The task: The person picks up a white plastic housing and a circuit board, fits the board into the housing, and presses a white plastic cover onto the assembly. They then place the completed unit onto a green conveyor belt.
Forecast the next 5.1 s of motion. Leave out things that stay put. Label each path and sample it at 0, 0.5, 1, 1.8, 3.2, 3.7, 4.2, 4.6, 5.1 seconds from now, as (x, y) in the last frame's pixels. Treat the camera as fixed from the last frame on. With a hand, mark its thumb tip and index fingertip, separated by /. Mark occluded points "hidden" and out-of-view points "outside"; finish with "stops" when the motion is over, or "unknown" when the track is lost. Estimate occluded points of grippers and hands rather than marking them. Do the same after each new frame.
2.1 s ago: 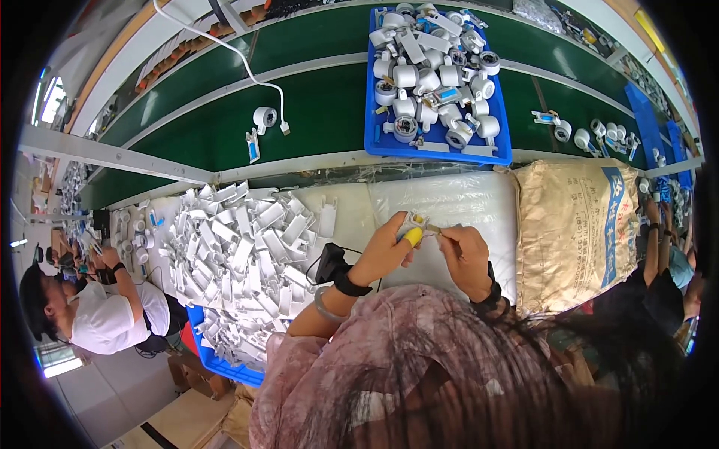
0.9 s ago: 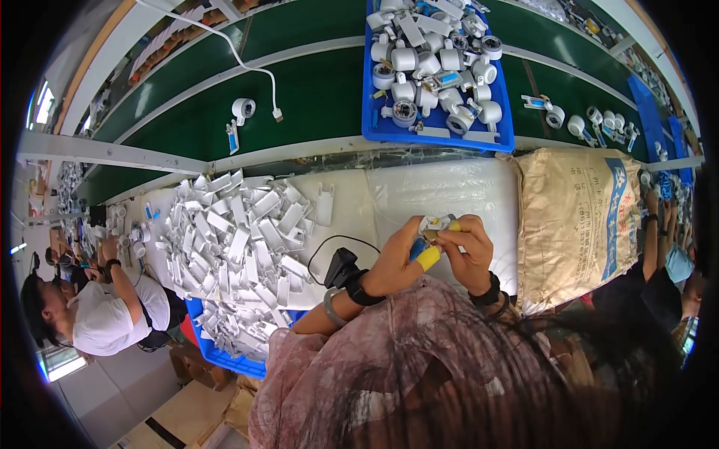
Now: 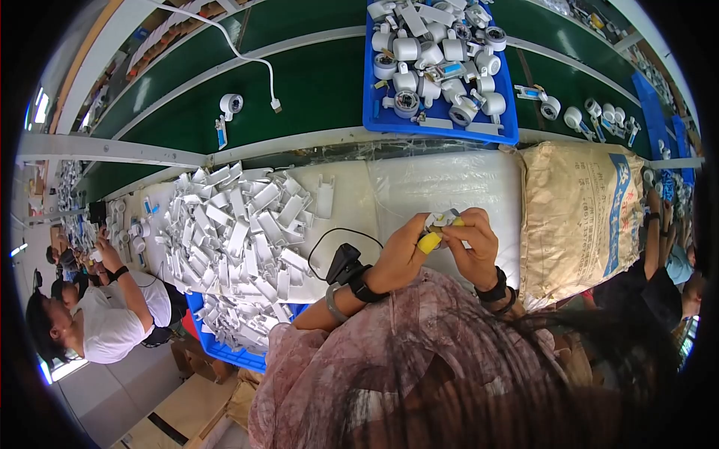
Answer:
white housing assembly with blue battery: (440, 223) (454, 228) (450, 231) (451, 233) (447, 230) (447, 231) (447, 230) (391, 195) (290, 100)
left hand: (426, 237)/(437, 226) (433, 236)/(444, 233) (415, 238)/(417, 224) (416, 241)/(419, 228) (414, 244)/(417, 231) (415, 245)/(419, 230) (414, 243)/(417, 230) (367, 184)/(369, 178) (284, 122)/(277, 117)
right hand: (444, 236)/(445, 228) (462, 216)/(462, 195) (444, 230)/(452, 210) (441, 231)/(448, 212) (440, 233)/(444, 211) (439, 233)/(445, 213) (438, 231)/(444, 212) (447, 215)/(455, 190) (518, 90)/(521, 89)

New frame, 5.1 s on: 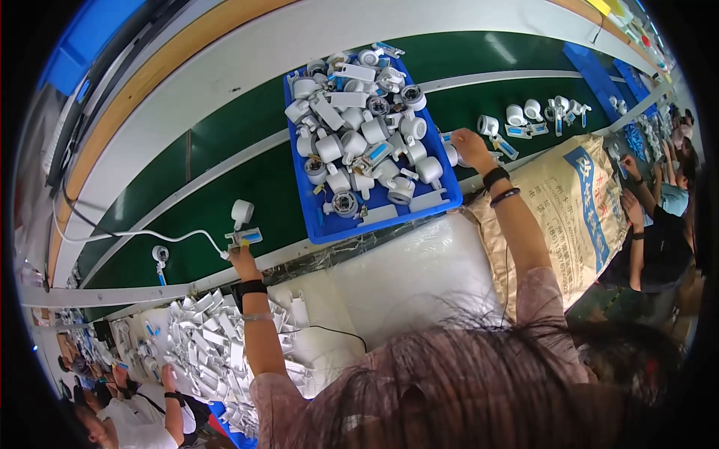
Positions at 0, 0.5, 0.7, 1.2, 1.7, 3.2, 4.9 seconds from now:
white housing assembly with blue battery: (243, 221) (219, 233) stops
white housing assembly with blue battery: (452, 152) (451, 150) (470, 157) (416, 333) (410, 344) (425, 333) (300, 262)
left hand: (245, 241)/(239, 236) (299, 280)/(300, 269) (341, 279)/(344, 269) (411, 309)/(402, 268) (417, 338)/(413, 311) (420, 335)/(422, 310) (277, 258)/(286, 252)
right hand: (452, 136)/(455, 132) (449, 129)/(450, 142) (472, 124)/(473, 138) (421, 299)/(423, 296) (436, 342)/(439, 337) (438, 319)/(438, 318) (478, 222)/(479, 213)

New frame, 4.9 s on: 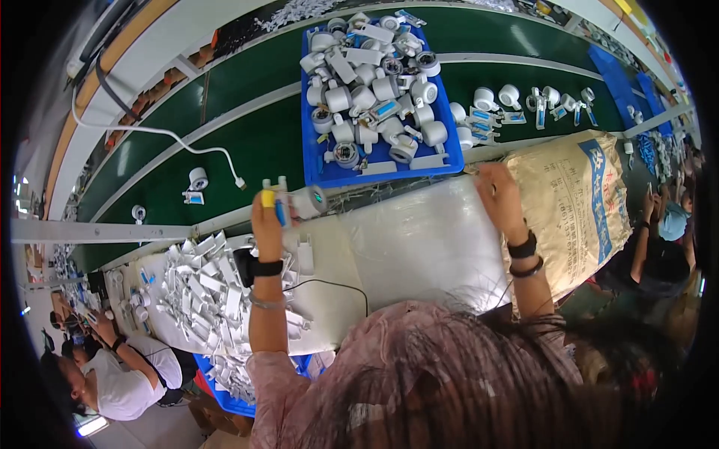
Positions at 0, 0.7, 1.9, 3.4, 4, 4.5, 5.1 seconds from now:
white housing assembly with blue battery: (299, 203) (184, 171) stops
white housing assembly with blue battery: (466, 137) (491, 148) (419, 284) (418, 268) stops
left hand: (277, 199)/(286, 194) (322, 229)/(324, 211) (425, 292)/(430, 259) (406, 286)/(415, 258) (410, 284)/(417, 257) (416, 284)/(421, 258) (413, 277)/(419, 258)
right hand: (478, 185)/(479, 175) (502, 149)/(502, 143) (424, 289)/(410, 290) (426, 273)/(427, 268) stops

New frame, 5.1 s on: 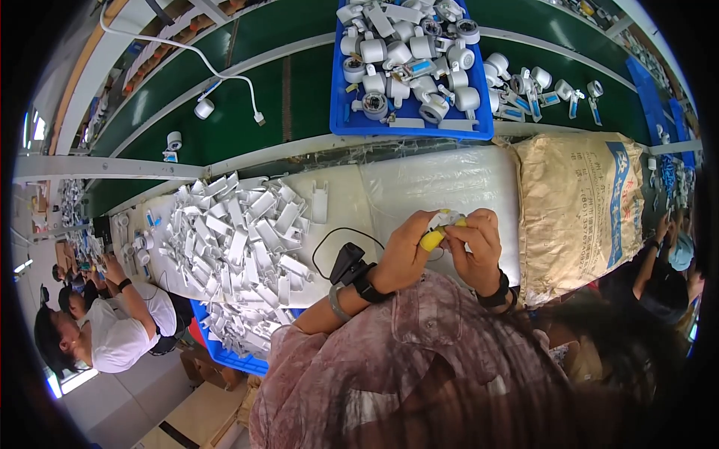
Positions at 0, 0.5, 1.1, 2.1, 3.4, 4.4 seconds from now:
white housing assembly with blue battery: (445, 223) (368, 167) (215, 116) stops
white housing assembly with blue battery: (498, 104) (498, 104) (498, 103) (487, 189) (418, 205) (438, 211)
left hand: (433, 236)/(442, 218) (328, 153)/(341, 154) (285, 150)/(279, 136) (457, 216)/(454, 181) (417, 208)/(421, 206) (422, 228)/(434, 207)
right hand: (448, 234)/(450, 229) (494, 159)/(499, 146) (494, 121)/(494, 97) (507, 176)/(495, 170) (455, 218)/(457, 210) (447, 226)/(447, 218)

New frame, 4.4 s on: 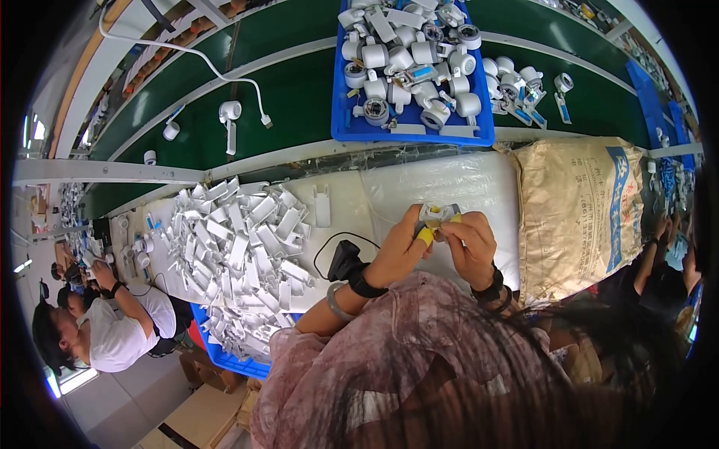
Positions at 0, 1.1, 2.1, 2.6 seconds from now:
white housing assembly with blue battery: (438, 218) (438, 224) (286, 134) (273, 117)
left hand: (422, 235)/(434, 214) (424, 235)/(433, 226) (273, 134)/(282, 131) (300, 173)/(295, 158)
right hand: (446, 232)/(447, 225) (446, 232)/(446, 227) (506, 144)/(508, 132) (508, 108)/(509, 96)

